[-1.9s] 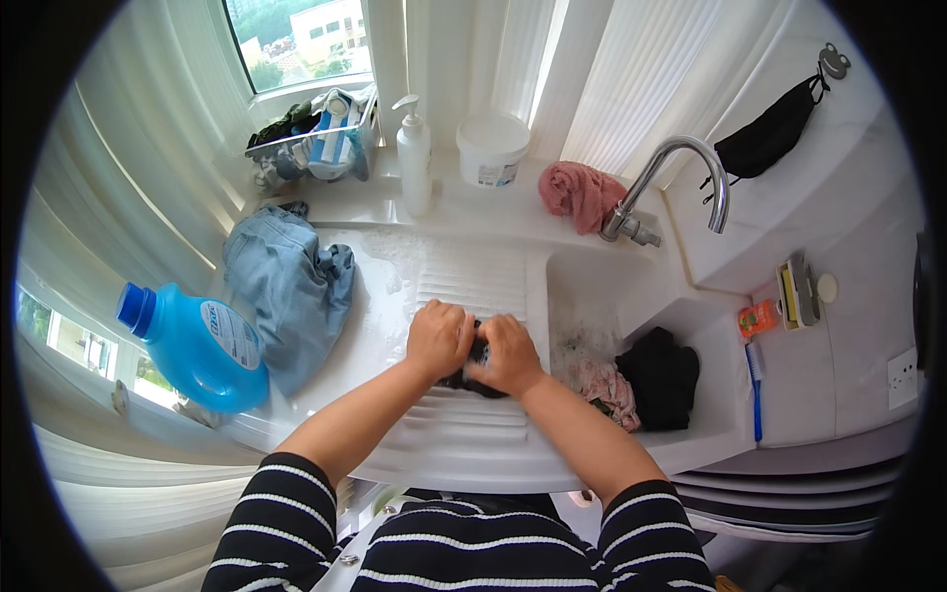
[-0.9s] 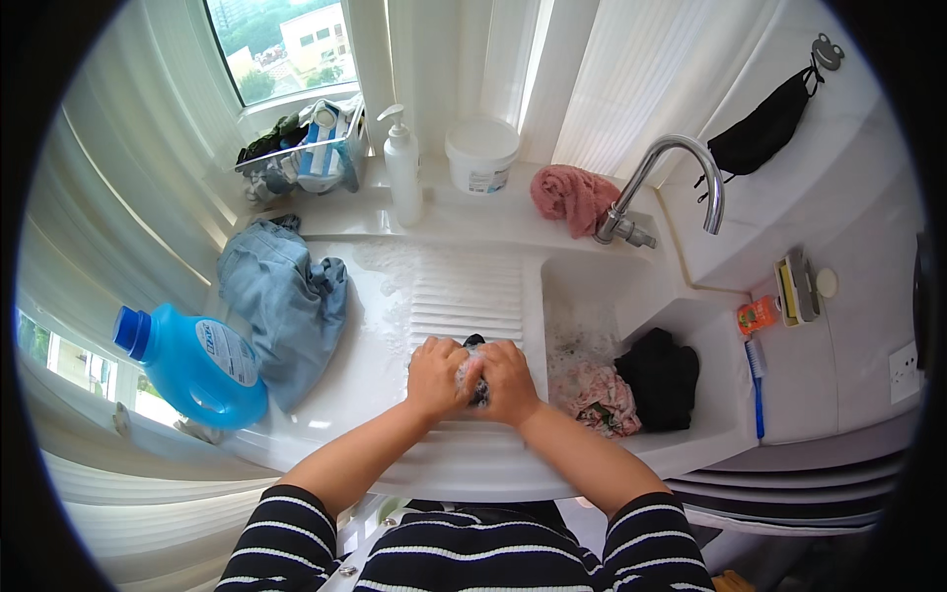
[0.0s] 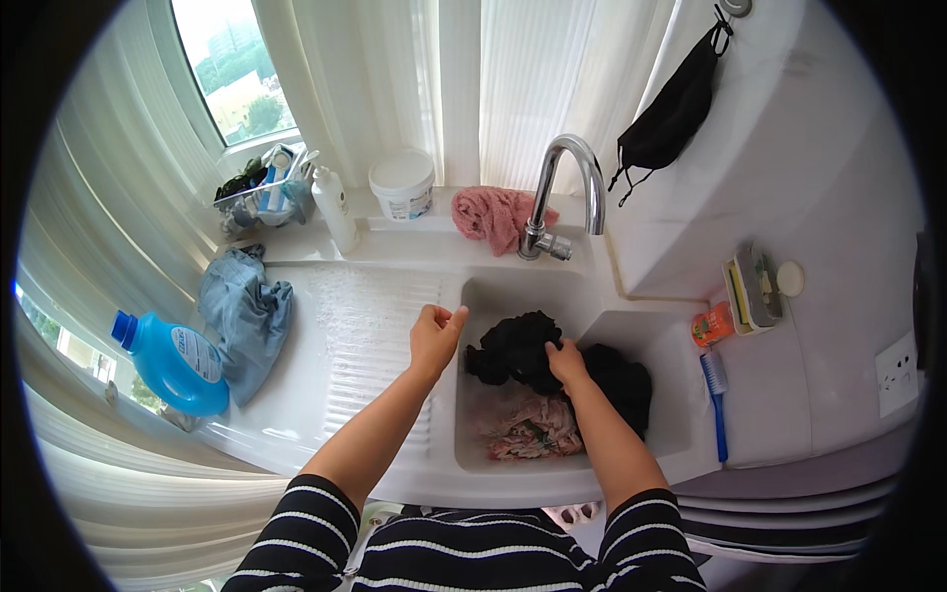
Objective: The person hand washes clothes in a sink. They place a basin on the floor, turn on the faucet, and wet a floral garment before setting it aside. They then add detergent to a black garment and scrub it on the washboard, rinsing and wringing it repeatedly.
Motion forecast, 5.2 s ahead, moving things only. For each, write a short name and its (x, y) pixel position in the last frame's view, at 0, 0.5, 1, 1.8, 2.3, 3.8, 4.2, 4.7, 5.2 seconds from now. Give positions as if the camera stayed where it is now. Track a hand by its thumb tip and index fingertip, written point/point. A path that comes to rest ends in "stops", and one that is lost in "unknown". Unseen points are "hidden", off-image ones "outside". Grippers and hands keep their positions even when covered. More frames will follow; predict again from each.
black garment: (515, 349) (514, 357) (518, 358) (511, 273) (406, 353) (404, 367) (391, 387) (398, 391) (401, 387)
left hand: (466, 312)/(446, 315) (479, 376)/(475, 340) (477, 376)/(475, 340) (501, 312)/(504, 288) (372, 343)/(388, 314) (401, 375)/(385, 371) (393, 388)/(377, 380) (391, 392)/(383, 385) (395, 399)/(387, 390)
right hand: (547, 340)/(559, 341) (479, 379)/(494, 343) (488, 373)/(504, 363) (566, 245)/(540, 227) (433, 344)/(448, 348) (395, 407)/(399, 373) (395, 405)/(397, 378) (396, 425)/(394, 381) (392, 432)/(401, 397)

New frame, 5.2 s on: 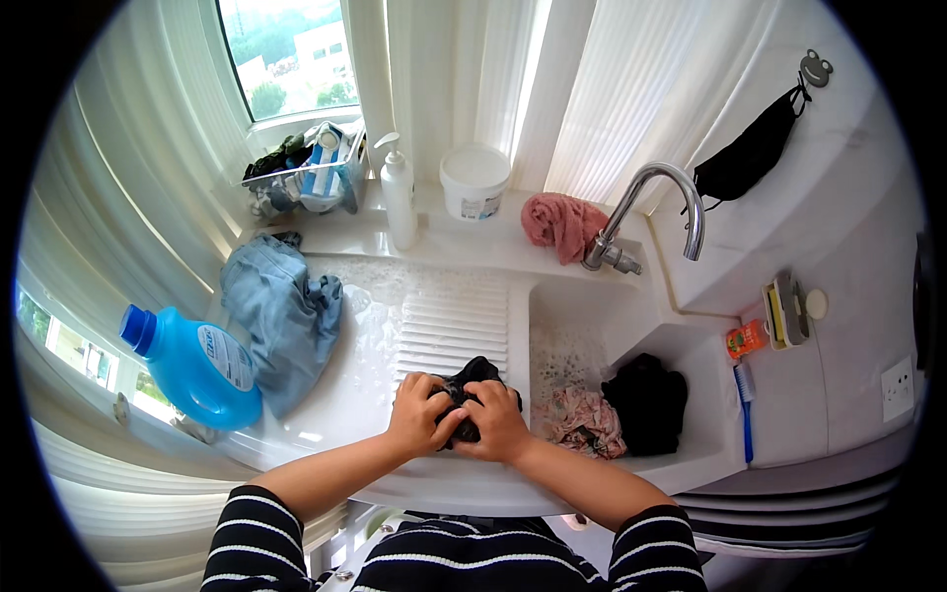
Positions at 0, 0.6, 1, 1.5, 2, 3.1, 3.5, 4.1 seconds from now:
black garment: (465, 397) (457, 379) (468, 394) (464, 408) (462, 400) (462, 397) (464, 405) (460, 406)
left hand: (462, 411)/(450, 400) (463, 364)/(450, 360) (468, 414)/(454, 401) (467, 405)/(454, 397) (470, 417)/(458, 410) (464, 402)/(451, 395) (469, 408)/(455, 393) (463, 400)/(448, 402)
right hand: (452, 443)/(462, 407) (458, 392)/(469, 365) (457, 442)/(459, 408) (455, 437)/(461, 397) (464, 437)/(475, 417) (462, 427)/(461, 404) (460, 444)/(465, 398) (462, 433)/(464, 406)

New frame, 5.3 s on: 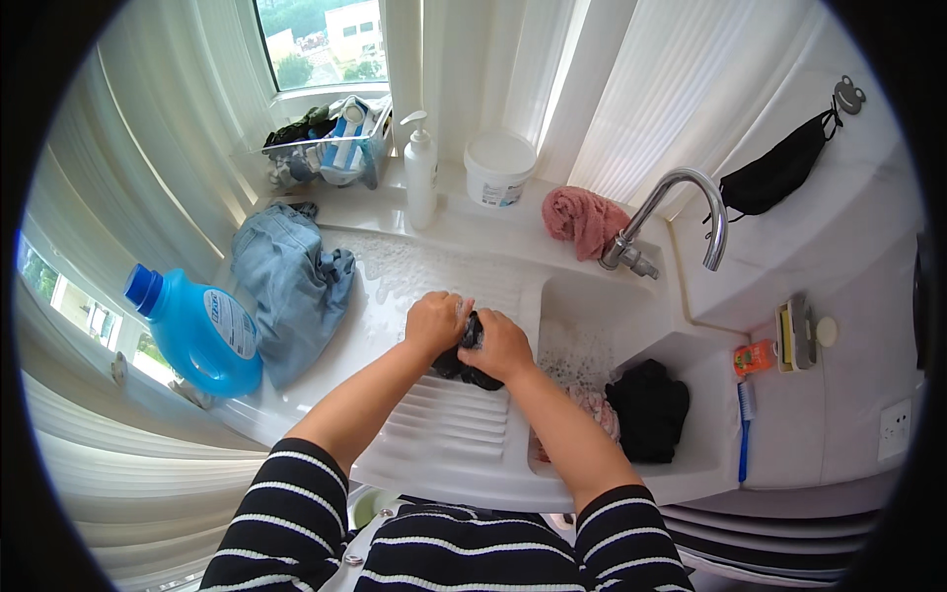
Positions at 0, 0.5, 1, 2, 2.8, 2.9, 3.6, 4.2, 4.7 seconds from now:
black garment: (469, 349) (469, 375) (476, 396) (570, 355) (555, 361) (557, 361) (566, 362) (597, 345) (485, 347)
left hand: (470, 303)/(455, 311) (469, 347)/(458, 358) (480, 393)/(465, 384) (568, 351)/(550, 328) (543, 387)/(543, 354) (549, 381)/(550, 345) unknown
right hand: (462, 352)/(478, 327) (457, 394)/(467, 360) (462, 431)/(469, 396) (586, 350)/(610, 341) (550, 388)/(547, 363) (574, 355)/(567, 345) (574, 366)/(587, 341) (584, 344)/(590, 321) (504, 324)/(528, 300)

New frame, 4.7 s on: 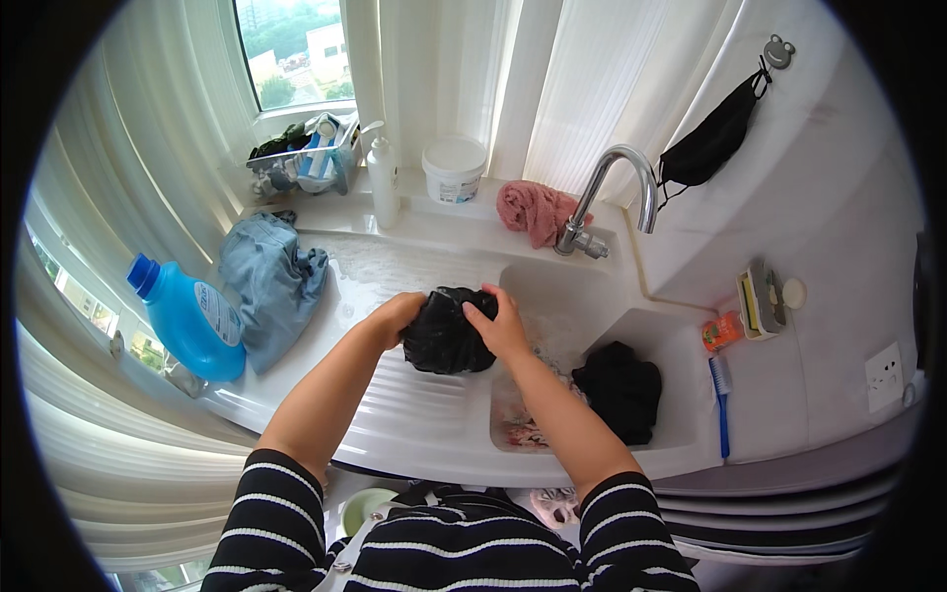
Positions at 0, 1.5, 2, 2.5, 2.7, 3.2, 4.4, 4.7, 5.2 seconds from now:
black garment: (448, 332) (434, 354) (435, 359) (429, 358) (441, 334) (436, 350) (450, 332) (448, 374) (450, 351)
left hand: (430, 298)/(436, 307) (430, 374)/(425, 354) (447, 366)/(430, 344) (439, 351)/(424, 334) (437, 299)/(426, 312) (443, 310)/(429, 316) (455, 303)/(445, 305) (449, 385)/(439, 366) (460, 366)/(444, 347)
right hand: (464, 308)/(487, 287) (420, 390)/(437, 362) (428, 387)/(441, 348) (429, 396)/(443, 344) (428, 347)/(446, 314) (436, 347)/(443, 326) (440, 346)/(449, 312) (438, 408)/(443, 382) (437, 387)/(451, 347)

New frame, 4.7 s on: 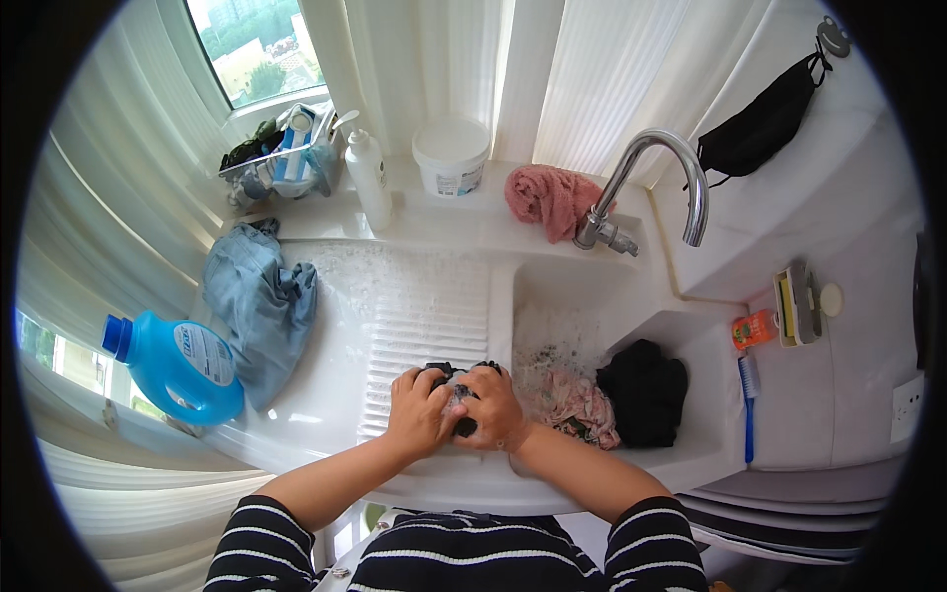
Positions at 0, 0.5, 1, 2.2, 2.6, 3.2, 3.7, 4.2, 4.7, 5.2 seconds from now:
black garment: (460, 394) (461, 369) (467, 372) (554, 332) (533, 334) (596, 350) (469, 332) (448, 383) (448, 371) (439, 388)
left hand: (462, 408)/(450, 386) (474, 386)/(454, 363) (466, 346)/(457, 356) (558, 342)/(527, 346) (528, 344)/(508, 361) (561, 328)/(565, 328) (440, 324)/(470, 304) (450, 408)/(439, 377) (450, 388)/(435, 377) (443, 411)/(431, 393)
right hand: (452, 430)/(456, 402) (449, 408)/(462, 366) (457, 376)/(464, 361) (565, 355)/(578, 328) (549, 355)/(567, 323) (627, 344)/(617, 327) (506, 320)/(502, 307) (445, 413)/(449, 362) (444, 411)/(453, 389) (449, 429)/(446, 391)

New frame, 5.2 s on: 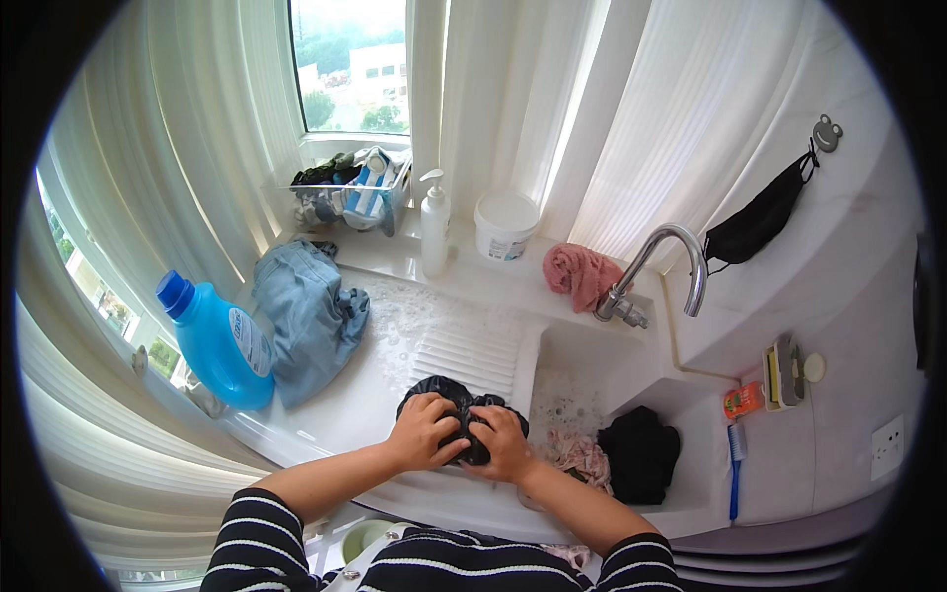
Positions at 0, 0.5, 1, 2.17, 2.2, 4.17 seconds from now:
black garment: (463, 419) (460, 426) (458, 414) (465, 386) (466, 374) (455, 429)
left hand: (465, 439)/(456, 421) (463, 449)/(457, 429) (457, 424)/(441, 427) (464, 378)/(453, 369) (464, 360)/(452, 353) (459, 411)/(448, 408)
right hand: (464, 458)/(468, 422) (459, 467)/(466, 433) (468, 452)/(480, 435) (464, 406)/(481, 369) (464, 388)/(486, 349) (454, 445)/(467, 421)

